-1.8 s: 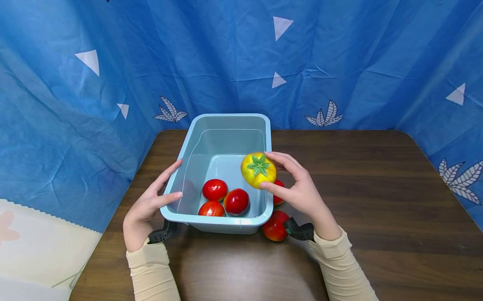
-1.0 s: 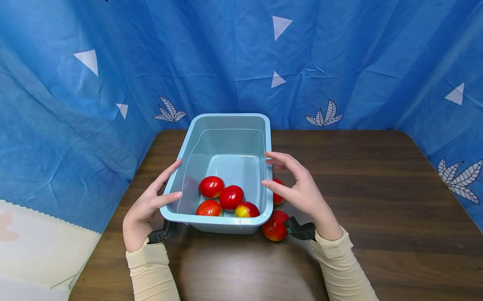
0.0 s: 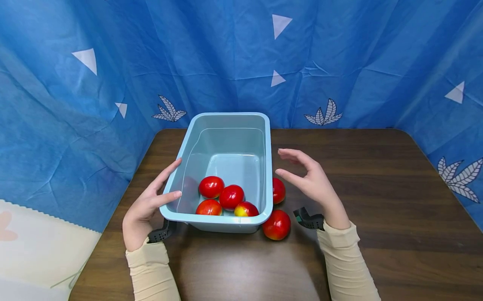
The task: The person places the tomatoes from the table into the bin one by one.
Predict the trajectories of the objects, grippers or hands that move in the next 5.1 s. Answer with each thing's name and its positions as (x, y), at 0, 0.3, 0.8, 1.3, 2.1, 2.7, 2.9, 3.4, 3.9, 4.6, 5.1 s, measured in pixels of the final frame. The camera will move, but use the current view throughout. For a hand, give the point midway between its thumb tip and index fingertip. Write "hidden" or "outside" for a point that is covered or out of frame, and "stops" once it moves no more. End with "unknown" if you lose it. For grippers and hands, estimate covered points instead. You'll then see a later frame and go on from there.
red and yellow tomato: (278, 191) (278, 191) (278, 191) (278, 191) (278, 190) (279, 188) (279, 187) (282, 179) (285, 171) (289, 169) (292, 167)
right hand: (280, 162) (279, 163) (277, 168) (274, 179) (274, 185) (273, 184) (274, 183) (280, 174) (288, 167) (295, 163) (299, 162)

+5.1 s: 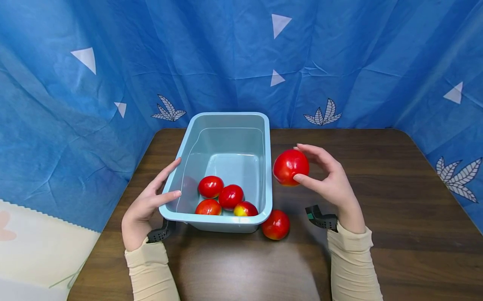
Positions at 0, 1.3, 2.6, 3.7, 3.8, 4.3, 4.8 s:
red and yellow tomato: (291, 167) (259, 175) (212, 191) stops
right hand: (299, 162) (266, 171) (278, 167) (279, 186) (278, 191) (273, 212) (272, 220)

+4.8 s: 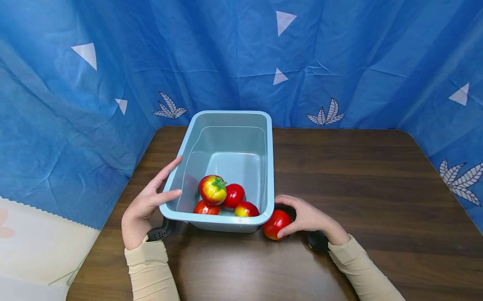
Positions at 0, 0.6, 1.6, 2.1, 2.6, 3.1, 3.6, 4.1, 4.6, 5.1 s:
red and yellow tomato: (277, 225) (277, 224) (290, 205) (293, 197) (296, 191) (288, 183) (276, 182) (264, 188) (258, 190) (224, 208)
right hand: (273, 220) (272, 221) (287, 201) (293, 192) (297, 185) (289, 176) (278, 174) (263, 182) (257, 186) (250, 191)

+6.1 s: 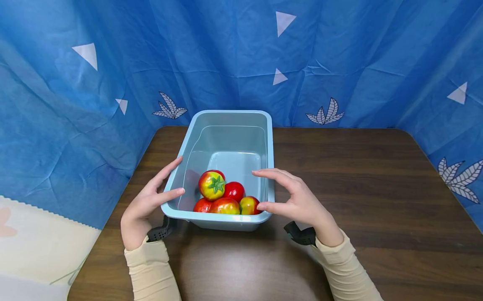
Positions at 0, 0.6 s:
right hand: (256, 191) (274, 186)

